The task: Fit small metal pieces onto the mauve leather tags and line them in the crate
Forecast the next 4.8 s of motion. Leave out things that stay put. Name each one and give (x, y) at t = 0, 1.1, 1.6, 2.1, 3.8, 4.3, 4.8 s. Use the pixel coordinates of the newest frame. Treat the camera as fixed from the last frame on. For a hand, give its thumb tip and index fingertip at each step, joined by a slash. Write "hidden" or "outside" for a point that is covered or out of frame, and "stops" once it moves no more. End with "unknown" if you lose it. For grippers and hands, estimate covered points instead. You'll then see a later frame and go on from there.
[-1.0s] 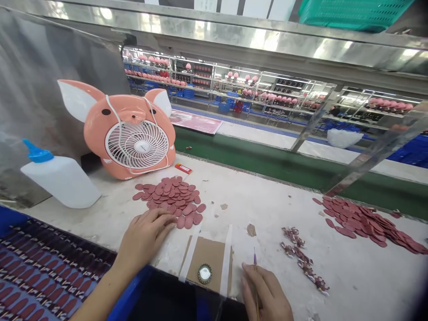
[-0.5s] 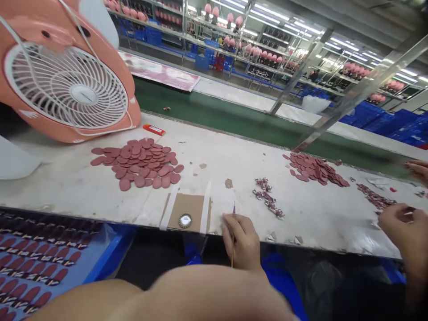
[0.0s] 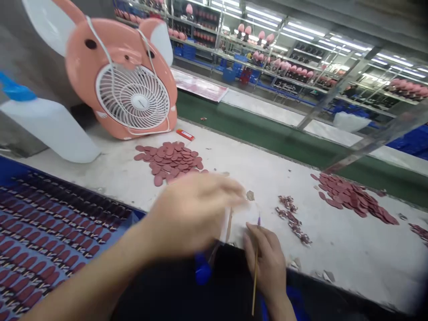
thin wooden brush with purple tip: hidden (278, 261) (279, 264) (265, 264) (249, 282) (252, 274) (250, 274)

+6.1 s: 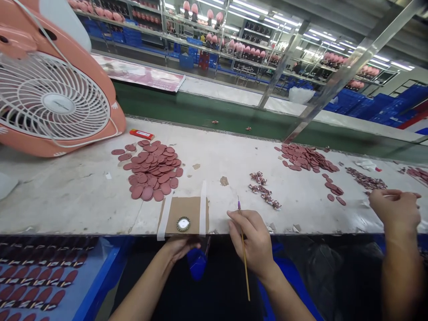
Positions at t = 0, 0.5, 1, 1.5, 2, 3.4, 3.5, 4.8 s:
thin wooden brush with purple tip: (244, 250) (243, 247) (230, 260) (219, 249) (235, 246) (243, 221) (242, 219) (246, 238)
taped cardboard pad with bottle cap: (184, 215) (184, 215) (184, 215) (184, 218) (202, 215) (216, 213) (216, 213) (219, 210)
left hand: (196, 222)/(200, 222) (204, 228)/(208, 231) (170, 251)/(171, 246) (155, 227)/(160, 227) (178, 222)/(182, 224) (200, 204)/(199, 197) (200, 204)/(199, 197) (198, 225)/(205, 201)
right hand: (235, 223)/(228, 215) (233, 221)/(228, 212) (221, 229)/(217, 223) (210, 223)/(209, 218) (226, 220)/(225, 218) (237, 202)/(228, 196) (238, 201)/(228, 194) (239, 223)/(233, 215)

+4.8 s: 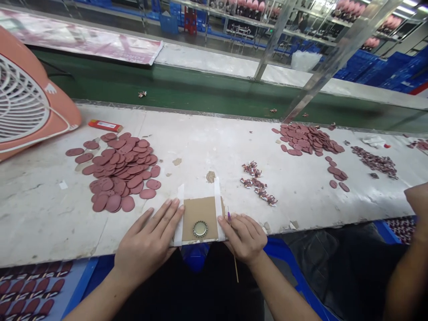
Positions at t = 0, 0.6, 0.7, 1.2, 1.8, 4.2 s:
thin wooden brush with purple tip: (233, 247) (256, 260) (265, 253) (272, 244) (236, 284) hidden
mauve oval leather tag: hidden hidden hidden (101, 200) (182, 262) (172, 270)
left hand: (179, 234)/(185, 208) (156, 247)/(169, 221) (116, 229)/(118, 210) (114, 215)/(115, 206) (184, 276)/(179, 249) (167, 272)/(184, 256)
right hand: (226, 230)/(220, 220) (243, 240)/(247, 227) (256, 235)/(263, 218) (241, 215)/(232, 204) (190, 249)/(186, 248) unknown

